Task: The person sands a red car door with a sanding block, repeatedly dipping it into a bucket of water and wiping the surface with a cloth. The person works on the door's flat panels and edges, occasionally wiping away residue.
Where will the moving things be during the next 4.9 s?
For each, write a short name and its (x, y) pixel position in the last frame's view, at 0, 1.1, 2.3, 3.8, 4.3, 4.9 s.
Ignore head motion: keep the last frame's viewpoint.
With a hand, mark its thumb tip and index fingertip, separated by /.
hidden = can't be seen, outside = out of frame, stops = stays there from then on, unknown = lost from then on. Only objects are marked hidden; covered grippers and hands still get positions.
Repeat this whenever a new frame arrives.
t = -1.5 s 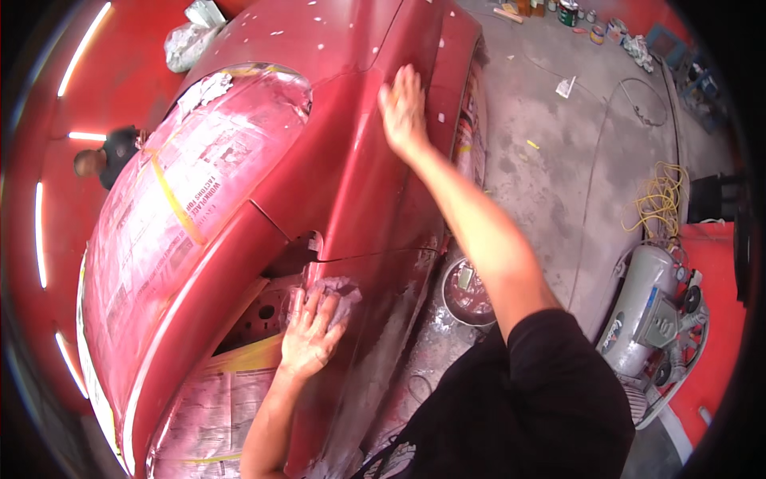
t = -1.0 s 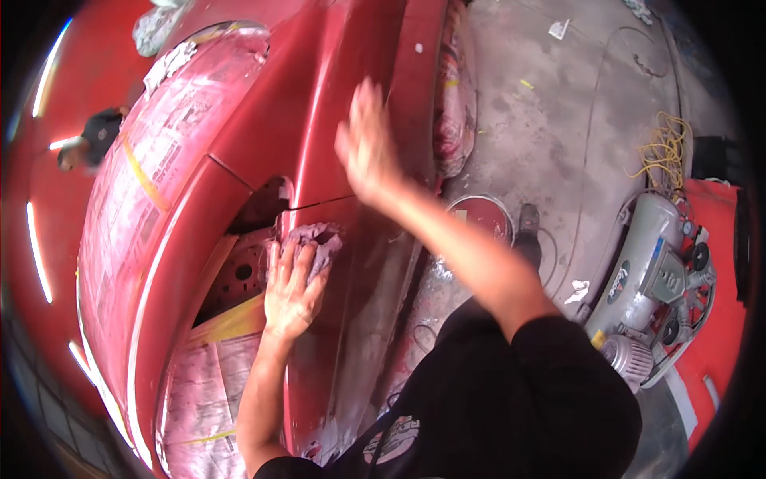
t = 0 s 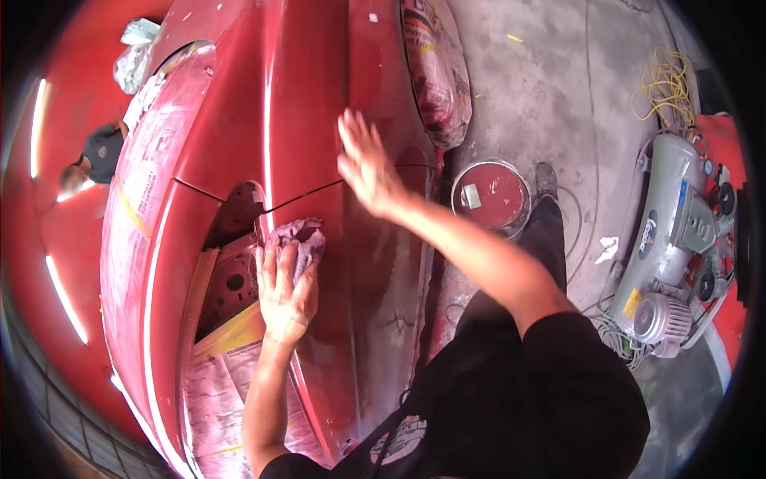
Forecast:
crumpled purple cloth: (296, 245) (291, 236) (290, 254) (297, 238) (302, 168) (287, 191)
yellow sanding block wrapped in dark sandpaper: hidden (332, 165) (329, 152) outside outside (322, 35)
left hand: (306, 271)/(314, 253) (305, 265)/(308, 248) (302, 279)/(308, 261) (312, 262)/(319, 245) (309, 200)/(318, 180) (299, 215)/(302, 201)
right hand: (338, 154)/(343, 111) (327, 194)/(343, 150) (327, 157)/(342, 117) (332, 24)/(351, 6) outside (319, 39)/(334, 20)

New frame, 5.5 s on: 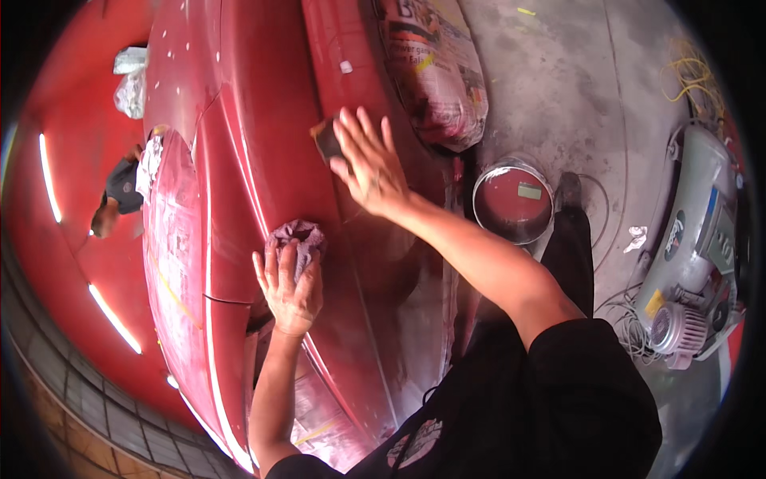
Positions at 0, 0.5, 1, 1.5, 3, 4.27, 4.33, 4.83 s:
crumpled purple cloth: (296, 244) (286, 235) (282, 243) (276, 249) (269, 266) (267, 269) (265, 268) (262, 276)
yellow sanding block wrapped in dark sandpaper: (329, 140) hidden hidden hidden hidden (433, 177) (420, 181) (431, 178)
left hand: (311, 266)/(315, 251) (300, 261)/(303, 242) (293, 269)/(294, 250) (289, 272)/(289, 254) (283, 284)/(284, 261) (285, 284)/(280, 266) (286, 284)/(281, 266) (277, 283)/(270, 266)
right hand: (333, 166)/(337, 126) (372, 192)/(391, 159) (354, 144)/(374, 112) (400, 163)/(408, 139) (419, 191)/(420, 166) (428, 188)/(431, 171) (421, 191)/(423, 172) (436, 187)/(433, 170)

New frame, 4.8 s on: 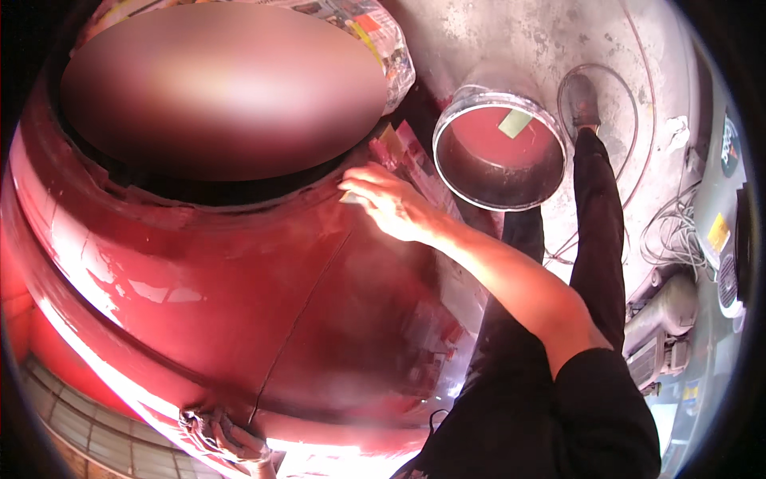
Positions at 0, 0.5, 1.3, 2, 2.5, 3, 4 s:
crumpled purple cloth: (207, 428) (204, 428) (213, 419) (221, 413) (219, 415) (214, 417) (207, 413)
yellow sanding block wrapped in dark sandpaper: (348, 195) (350, 205) (142, 218) (76, 169) (156, 229) (151, 227) (206, 225)
left hand: (225, 423)/(210, 414) (227, 426)/(209, 416) (236, 415)/(216, 423) (241, 406)/(230, 406) (240, 409)/(227, 412) (233, 419)/(221, 414) (231, 420)/(215, 411)
right hand: (364, 201)/(345, 184) (366, 228)/(357, 199) (174, 244)/(132, 199) (102, 194)/(78, 162) (183, 249)/(154, 212) (194, 259)/(149, 207) (212, 239)/(193, 209)

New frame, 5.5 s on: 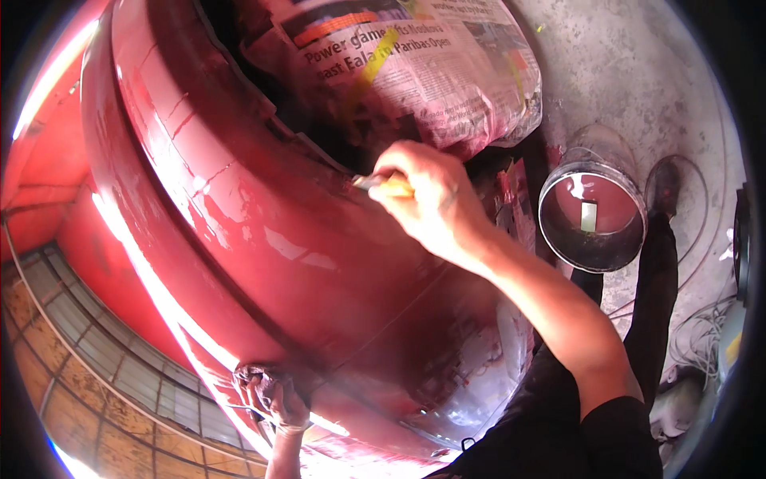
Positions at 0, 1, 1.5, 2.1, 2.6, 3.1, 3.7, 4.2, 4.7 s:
yellow sanding block wrapped in dark sandpaper: (383, 184) (322, 187) (268, 123) (354, 204) (388, 213) (368, 194) (354, 163) (372, 151) (363, 225)
right hand: (382, 189)/(385, 183) (337, 188)/(316, 174) (289, 140)/(277, 132) (368, 209)/(352, 192) (393, 223)/(385, 209) (376, 197)/(366, 186) (347, 163)/(355, 152) (362, 166)/(360, 155) (380, 232)/(373, 212)

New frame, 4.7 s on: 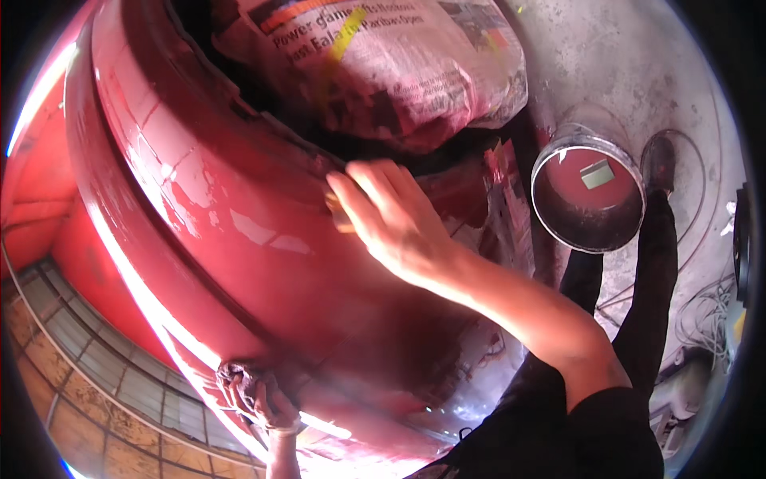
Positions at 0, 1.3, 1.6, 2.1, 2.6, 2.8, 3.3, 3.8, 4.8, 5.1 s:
crumpled purple cloth: (245, 383) (244, 388) (241, 386) (238, 391) (235, 389) (238, 398) (259, 377) (261, 380) (264, 380) (268, 376)
yellow sanding block wrapped in dark sandpaper: (340, 210) (364, 206) (329, 192) (457, 203) (445, 205) (462, 198) (396, 111) (222, 89) (218, 66) (189, 25)
left hand: (271, 391)/(257, 381) (270, 396)/(254, 384) (267, 397)/(250, 386) (262, 399)/(246, 387) (263, 394)/(250, 385) (269, 398)/(257, 391) (284, 380)/(276, 379) (286, 381)/(280, 379) (292, 380)/(279, 385) (293, 381)/(287, 378)
right hand: (359, 216)/(350, 194) (375, 209)/(353, 191) (354, 209)/(335, 190) (451, 213)/(445, 190) (456, 208)/(445, 195) (472, 195)/(459, 183) (397, 120)/(392, 93) (221, 90)/(229, 92) (233, 74)/(221, 63) (197, 36)/(209, 39)

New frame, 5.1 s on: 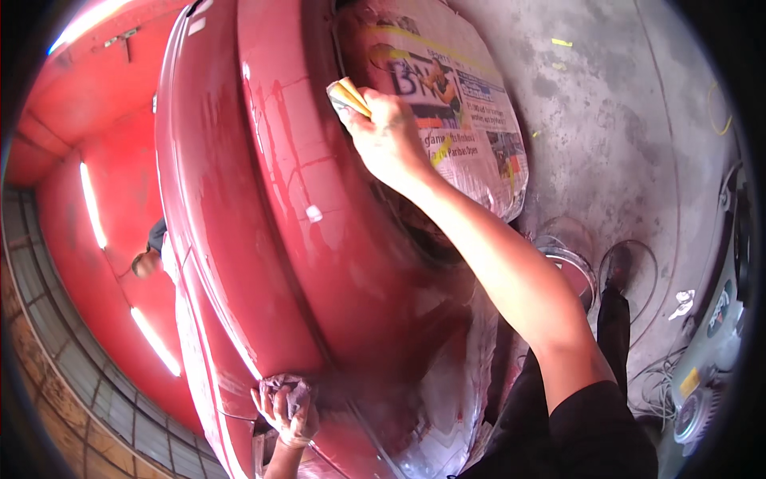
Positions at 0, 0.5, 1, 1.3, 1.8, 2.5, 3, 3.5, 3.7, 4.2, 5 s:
crumpled purple cloth: (285, 394) (289, 395) (295, 383) (289, 375) (323, 110) (392, 245) (443, 271) (429, 268) (457, 261) (411, 292) (310, 284)
yellow sanding block wrapped in dark sandpaper: (348, 98) (343, 78) (367, 30) (532, 289) (565, 329) (562, 310) (559, 308) (561, 304) (564, 303) (562, 306) (662, 276)
left hand: (305, 402)/(307, 397) (308, 402)/(310, 401) (305, 398)/(312, 392) (305, 391)/(305, 383) (362, 158)/(359, 137) (414, 282)/(424, 258) (463, 288)/(466, 268) (451, 290)/(453, 272) (474, 277)/(473, 265) (427, 320)/(437, 301) (333, 318)/(337, 289)
right hand: (353, 113)/(358, 120) (340, 77)/(348, 83) (370, 47)/(372, 47) (521, 291)/(524, 276) (563, 334)/(564, 322) (559, 314)/(561, 310) (556, 313)/(555, 305) (557, 308)/(555, 304) (560, 307)/(559, 301) (558, 312)/(558, 304) (661, 283)/(665, 262)

